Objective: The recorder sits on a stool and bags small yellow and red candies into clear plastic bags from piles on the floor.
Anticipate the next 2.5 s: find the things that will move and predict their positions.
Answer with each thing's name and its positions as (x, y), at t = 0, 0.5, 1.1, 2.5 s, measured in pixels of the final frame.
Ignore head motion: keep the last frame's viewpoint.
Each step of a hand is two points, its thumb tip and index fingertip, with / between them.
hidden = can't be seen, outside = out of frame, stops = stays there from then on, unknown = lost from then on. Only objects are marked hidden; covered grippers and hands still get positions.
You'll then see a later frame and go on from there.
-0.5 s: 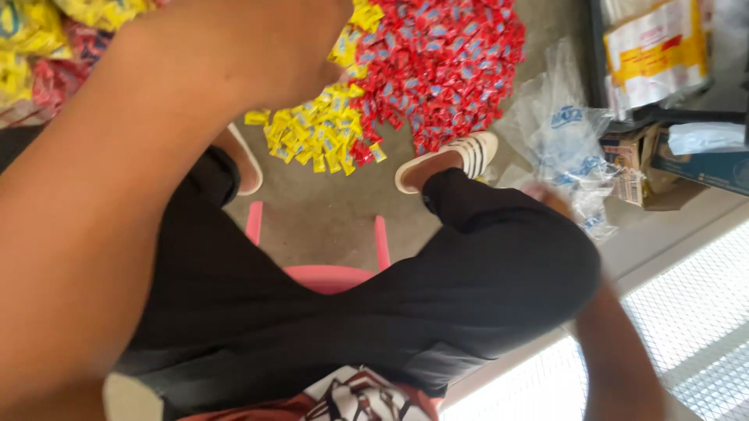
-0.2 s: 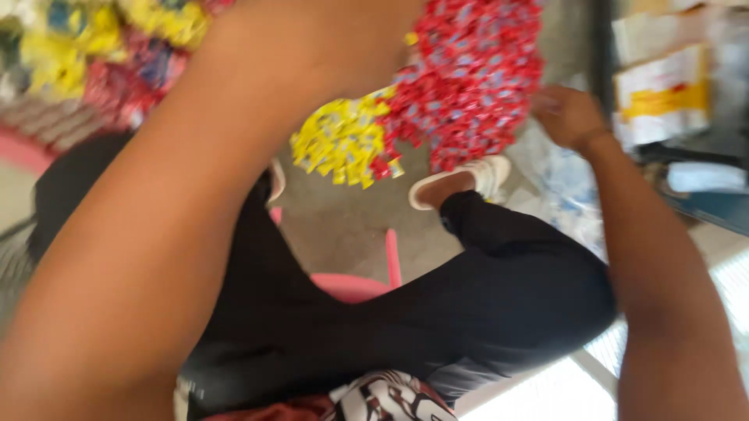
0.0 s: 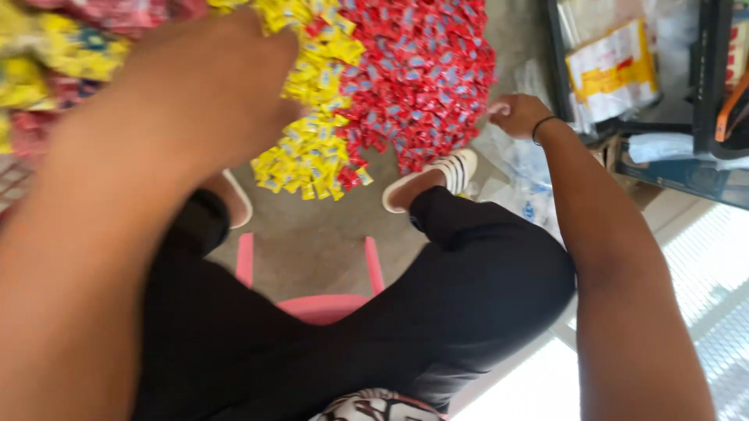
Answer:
small clear plastic bag: hidden (491, 143) (502, 125) (387, 96)
left hand: (286, 113)/(271, 63) (260, 159)/(257, 102) (267, 186)/(267, 150) (377, 93)/(370, 79)
right hand: (493, 114)/(493, 111) (501, 171)/(514, 161) (500, 153)/(514, 146) (411, 96)/(409, 91)

